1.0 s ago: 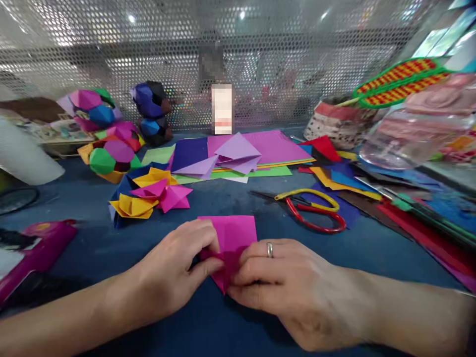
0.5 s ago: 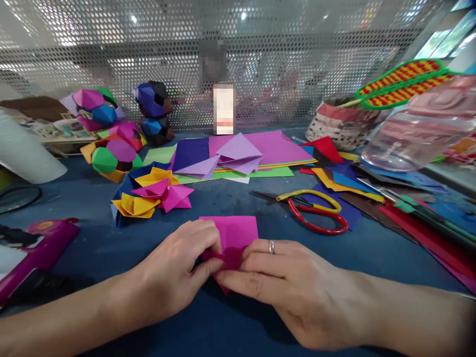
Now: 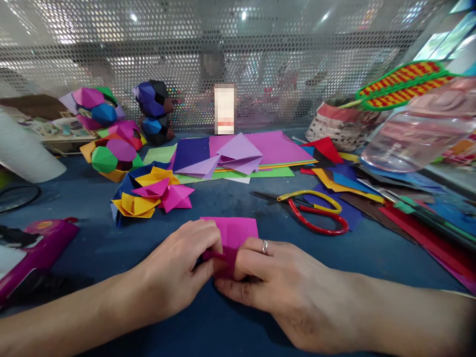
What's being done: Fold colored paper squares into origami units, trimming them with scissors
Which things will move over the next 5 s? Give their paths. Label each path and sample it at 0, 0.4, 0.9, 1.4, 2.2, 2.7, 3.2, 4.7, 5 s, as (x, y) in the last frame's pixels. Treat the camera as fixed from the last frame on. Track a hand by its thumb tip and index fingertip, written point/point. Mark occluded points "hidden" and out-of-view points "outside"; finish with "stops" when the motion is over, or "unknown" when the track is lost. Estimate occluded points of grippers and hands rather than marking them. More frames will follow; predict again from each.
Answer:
magenta origami paper: (232, 246) (232, 245) (228, 243) (226, 244) (220, 249) (219, 249) (224, 245) (239, 272) (235, 266)
left hand: (213, 253)/(213, 263) (219, 250)/(215, 252) (217, 251)/(203, 235) (203, 234)/(195, 230) (212, 297)/(230, 297) (216, 307)/(231, 301) (233, 325)/(240, 290) (204, 312)/(234, 305) (207, 340)/(241, 315)
right hand: (249, 301)/(215, 289) (250, 308)/(213, 286) (255, 305)/(210, 288) (254, 307)/(211, 289) (230, 254)/(240, 262) (229, 255)/(240, 262) (227, 252)/(234, 237) (264, 332)/(261, 312) (243, 285)/(249, 285)

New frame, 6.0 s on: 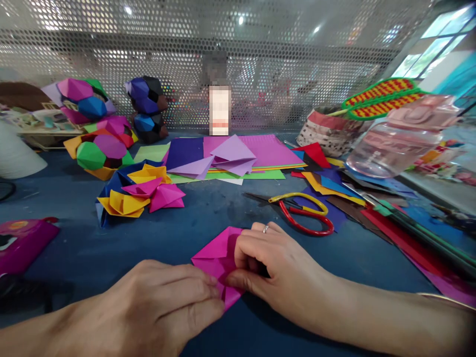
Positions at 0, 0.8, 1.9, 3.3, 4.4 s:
magenta origami paper: (225, 266) (229, 259) (233, 256) (219, 264) (218, 261)
left hand: (203, 342)/(234, 310) (232, 343)/(248, 311) (207, 297)/(236, 292) (212, 354)/(225, 315) (222, 334)/(244, 334)
right hand: (225, 276)/(245, 273) (227, 275)/(242, 257) (274, 260)/(242, 257) (222, 266)/(236, 270) (223, 267)/(236, 265)

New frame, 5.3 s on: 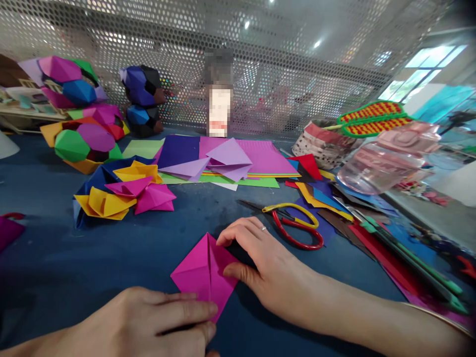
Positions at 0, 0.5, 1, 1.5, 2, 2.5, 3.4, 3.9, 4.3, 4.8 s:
magenta origami paper: (208, 275) (209, 282) (211, 284) (208, 212) (190, 185) (198, 189) (189, 198) (186, 206) (180, 207) (185, 202)
right hand: (220, 267)/(221, 252) (229, 258)/(220, 253) (236, 252)/(224, 255) (220, 251)/(230, 193) (191, 178)/(194, 172) (195, 195)/(197, 185) (191, 203)/(194, 195) (187, 215)/(188, 195) (186, 215)/(189, 204) (192, 210)/(195, 197)

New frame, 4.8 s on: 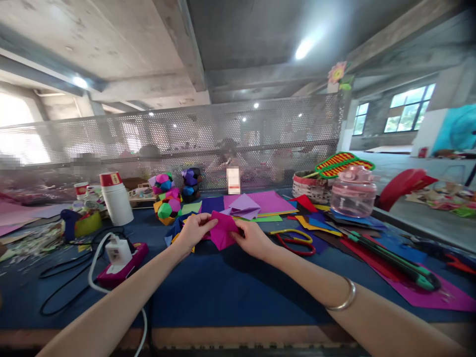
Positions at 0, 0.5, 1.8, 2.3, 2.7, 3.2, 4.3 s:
magenta origami paper: (222, 230) (226, 222) (229, 217) (231, 220) (227, 223) (226, 229) (224, 230)
left hand: (218, 220)/(219, 218) (223, 224)/(225, 221) (220, 223)/(221, 221) (225, 227)/(226, 218) (220, 224)/(220, 221) (223, 224)/(221, 216) (226, 229)/(226, 222)
right hand: (226, 233)/(226, 227) (228, 227)/(229, 223) (231, 221)/(231, 219) (230, 222)/(230, 221) (226, 227)/(226, 223) (224, 232)/(224, 230) (224, 231)/(224, 227)

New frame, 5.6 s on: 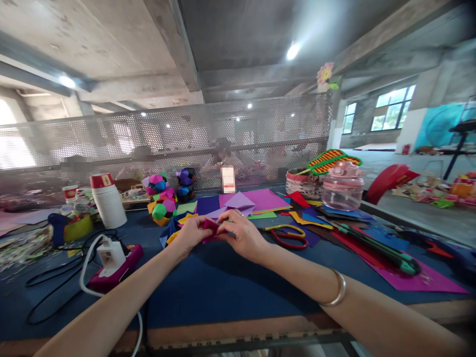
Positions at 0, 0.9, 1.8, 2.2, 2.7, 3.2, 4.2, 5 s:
magenta origami paper: (210, 230) (222, 227) (222, 229) (222, 230) (220, 227) (222, 223) (223, 220) (217, 227)
left hand: (217, 226)/(218, 223) (225, 229)/(225, 225) (224, 235)/(222, 227) (222, 237)/(219, 230) (218, 233)/(215, 227) (216, 232)/(213, 226) (216, 226)/(212, 222) (223, 227)/(221, 223)
right hand: (218, 235)/(217, 235) (221, 227)/(223, 223) (218, 228)/(219, 228) (217, 229)/(220, 227) (218, 230)/(219, 227) (221, 226)/(222, 222) (223, 223)/(225, 220) (216, 234)/(218, 233)

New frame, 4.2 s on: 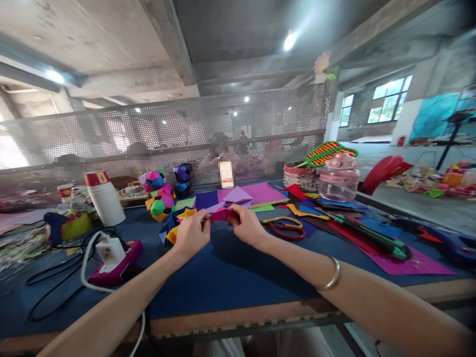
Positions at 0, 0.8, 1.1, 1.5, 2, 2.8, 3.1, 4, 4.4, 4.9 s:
magenta origami paper: (221, 214) (216, 221) (214, 223) (214, 221) (213, 219) (213, 217) (212, 219) (214, 219) (195, 201) (179, 201)
left hand: (214, 221)/(210, 216) (221, 221)/(220, 217) (220, 221)/(219, 218) (218, 219)/(217, 217) (217, 217)/(217, 214) (215, 215)/(216, 214) (214, 214)/(215, 213) (217, 219)/(216, 215) (194, 203)/(191, 200) (179, 204)/(175, 201)
right hand: (222, 217)/(223, 214) (215, 228)/(217, 227) (214, 230)/(216, 229) (215, 228)/(217, 229) (213, 228)/(217, 230) (214, 225)/(219, 230) (216, 225)/(219, 229) (220, 224)/(224, 224) (224, 218)/(228, 219) (227, 219)/(230, 215)

